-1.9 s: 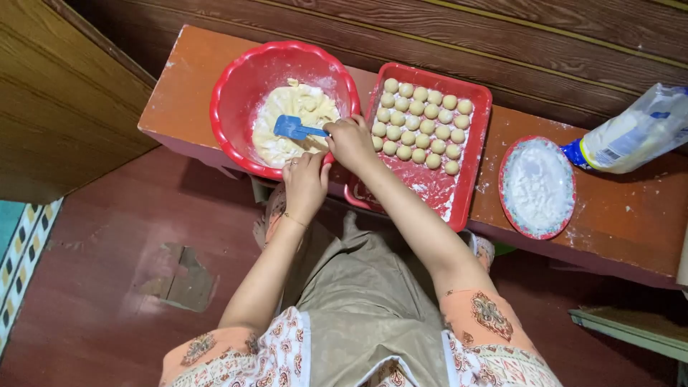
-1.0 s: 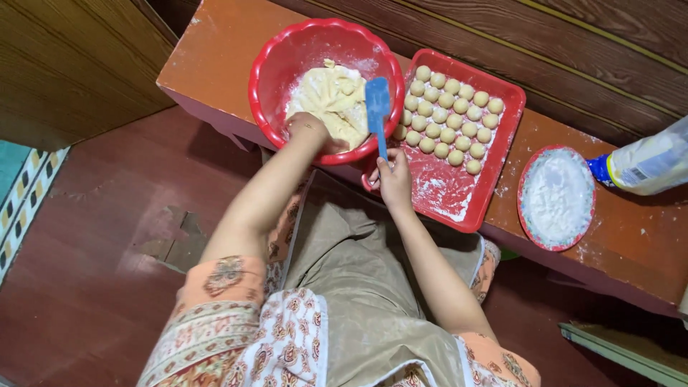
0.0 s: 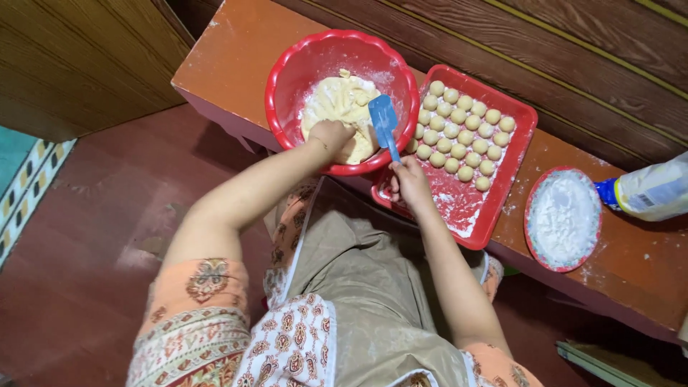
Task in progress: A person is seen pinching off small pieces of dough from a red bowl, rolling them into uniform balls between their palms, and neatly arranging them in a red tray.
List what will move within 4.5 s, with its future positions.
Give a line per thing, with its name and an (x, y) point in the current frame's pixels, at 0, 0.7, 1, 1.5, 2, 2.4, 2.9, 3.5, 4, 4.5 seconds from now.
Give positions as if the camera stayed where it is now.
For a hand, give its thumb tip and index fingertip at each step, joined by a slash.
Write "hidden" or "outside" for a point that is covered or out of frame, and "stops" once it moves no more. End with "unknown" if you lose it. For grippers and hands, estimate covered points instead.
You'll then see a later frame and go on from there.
blue spatula: (387, 129) (408, 132) (392, 136) (384, 141) (379, 137) (355, 145) (344, 131) (350, 134) (341, 138) (336, 144)
left hand: (344, 153)/(351, 135) (345, 151)/(327, 137) (330, 147)/(331, 130) (339, 153)/(326, 137) (325, 161)/(337, 136) (327, 139)/(320, 139) (326, 139)/(324, 131) (333, 143)/(324, 131) (317, 137)/(312, 128) (327, 132)/(322, 127)
right hand: (397, 164)/(392, 166) (412, 162)/(405, 163) (399, 165)/(393, 166) (393, 171)/(387, 167) (388, 168)/(388, 162) (368, 166)/(368, 156) (352, 150)/(353, 143) (359, 154)/(360, 147) (351, 156)/(352, 148) (344, 157)/(344, 151)

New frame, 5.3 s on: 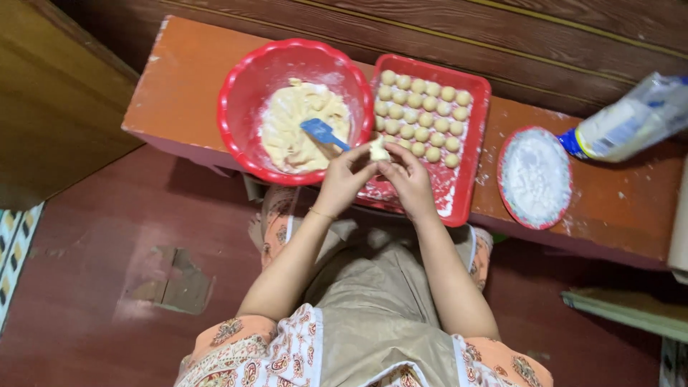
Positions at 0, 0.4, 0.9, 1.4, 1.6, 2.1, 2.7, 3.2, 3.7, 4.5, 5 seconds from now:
small piece of dough: (378, 151) (426, 181) (414, 191) (421, 188) (418, 182) (408, 177) (410, 181) (416, 183) (413, 181) (421, 187) (421, 181)
left hand: (376, 165)/(373, 145) (417, 188)/(424, 174) (424, 186)/(417, 182) (414, 185)/(410, 178) (411, 179)/(407, 173) (403, 176)/(402, 172) (408, 174)/(405, 167) (413, 178)/(406, 169) (412, 180)/(408, 169) (419, 186)/(417, 177) (420, 180)/(415, 170)
right hand: (382, 163)/(388, 144) (428, 183)/(431, 177) (428, 184)/(426, 181) (425, 189)/(429, 182) (429, 186)/(432, 168) (419, 194)/(428, 182) (424, 180)/(422, 170) (423, 187)/(426, 172) (427, 186)/(428, 176) (428, 195)/(430, 184) (430, 185)/(431, 174)

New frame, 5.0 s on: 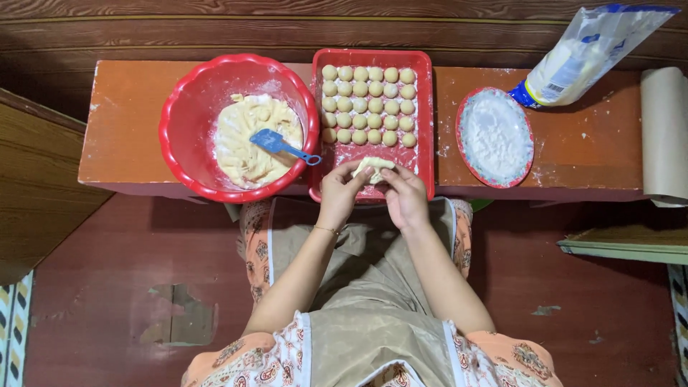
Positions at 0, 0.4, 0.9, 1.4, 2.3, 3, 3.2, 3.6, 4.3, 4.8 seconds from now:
red scalloped mixing bowl: (240, 128) (240, 128) (240, 128) (221, 124) (215, 117) stops
small piece of dough: (374, 169) (375, 177) (373, 170) (378, 168) (362, 169) (349, 172) (349, 171) (348, 171) (350, 171) (354, 169)
red-rimmed oval plate of flour: (495, 138) (495, 138) (495, 138) (495, 138) (495, 138) (474, 142) stops
left hand: (370, 168)/(365, 159) (377, 170)/(372, 164) (314, 150)/(325, 157) (267, 167)/(284, 162) (361, 171)/(363, 168) (349, 174)/(349, 169) stops
right hand: (383, 171)/(383, 159) (379, 166)/(380, 157) (382, 168)/(383, 160) (385, 168)/(388, 157) (422, 151)/(427, 148) (440, 165)/(445, 157) (446, 161)/(450, 153) (464, 159)/(463, 157) (469, 150)/(471, 154) (464, 146)/(463, 146)

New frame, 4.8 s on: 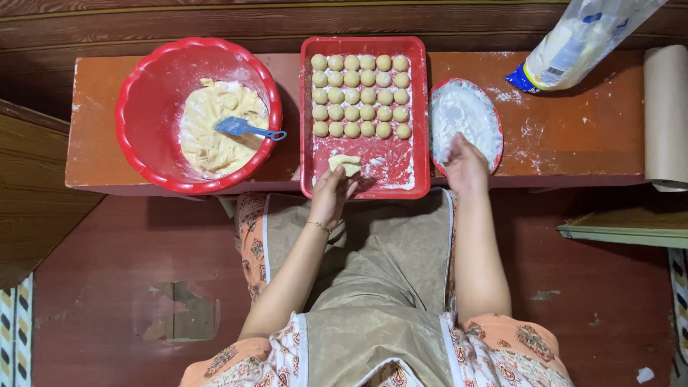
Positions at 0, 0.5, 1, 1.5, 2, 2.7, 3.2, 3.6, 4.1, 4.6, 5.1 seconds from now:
small piece of dough: (345, 164) (354, 162) (353, 163) (357, 157) (351, 161) (361, 165) (360, 162) hidden hidden hidden hidden
left hand: (341, 168)/(342, 168) (356, 168)/(355, 157) (346, 158)/(344, 154) (348, 159)/(348, 154) (355, 162)/(355, 157) (353, 159)/(357, 156) (351, 158)/(357, 150) (349, 158)/(364, 151) (359, 165)/(368, 156) (350, 148)/(366, 143) (338, 150)/(330, 122)
right hand: (458, 137)/(457, 138) (363, 169)/(363, 158) (364, 165)/(363, 154) (366, 153)/(375, 140) (356, 161)/(378, 138) (362, 163)/(363, 155) (366, 163)/(368, 150) (339, 162)/(346, 130) (350, 158)/(345, 129) (361, 163)/(355, 132) (348, 182)/(342, 153)

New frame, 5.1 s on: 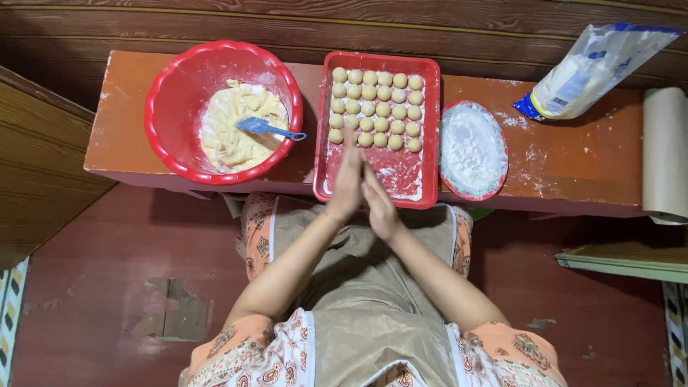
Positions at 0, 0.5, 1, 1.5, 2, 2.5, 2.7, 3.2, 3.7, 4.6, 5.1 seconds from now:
small piece of dough: hidden hidden hidden (374, 187) (386, 187) (394, 186) (368, 195) (374, 195) (385, 190) (377, 174) (380, 173)
left hand: (357, 152)/(351, 126) (370, 152)/(355, 122) (374, 160)/(362, 126) (366, 156)/(352, 128) (378, 174)/(376, 148) (394, 186)/(391, 154) (363, 159)/(350, 129) (366, 165)/(353, 131) (374, 181)/(369, 140) (388, 180)/(377, 159) (375, 166)/(373, 160)
right hand: (363, 184)/(360, 156) (379, 175)/(370, 154) (381, 184)/(377, 164) (376, 178)/(372, 148) (422, 152)/(398, 122) (424, 137)/(403, 110) (386, 170)/(369, 143) (406, 159)/(382, 131) (430, 142)/(404, 104) (391, 161)/(387, 152) (388, 168)/(391, 160)

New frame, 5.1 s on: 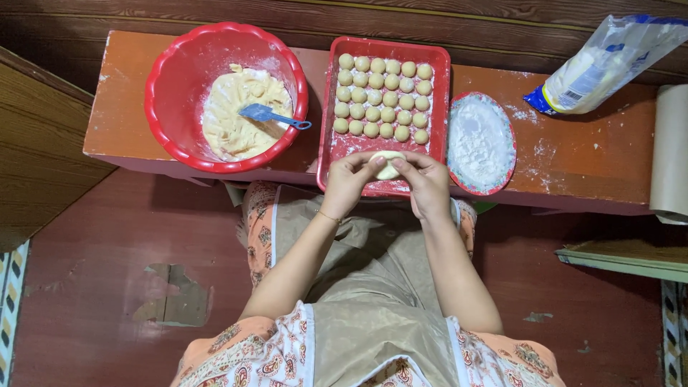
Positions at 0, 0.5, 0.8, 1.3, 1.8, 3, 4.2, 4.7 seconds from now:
small piece of dough: (387, 164) (390, 164) (392, 165) (385, 163) (379, 167) (381, 165) (384, 160) (374, 159)
left hand: (382, 157)/(380, 150) (386, 163)/(384, 150) (388, 170)/(384, 151) (383, 164)/(378, 153) (375, 161)/(373, 150) (373, 161)/(368, 154) (380, 158)/(376, 149) (374, 153)/(370, 147)
right hand: (395, 160)/(399, 151) (393, 157)/(399, 148) (391, 157)/(395, 148) (389, 165)/(393, 156) (383, 164)/(387, 155) (381, 158)/(385, 146) (395, 149)/(403, 144) (378, 162)/(392, 139)

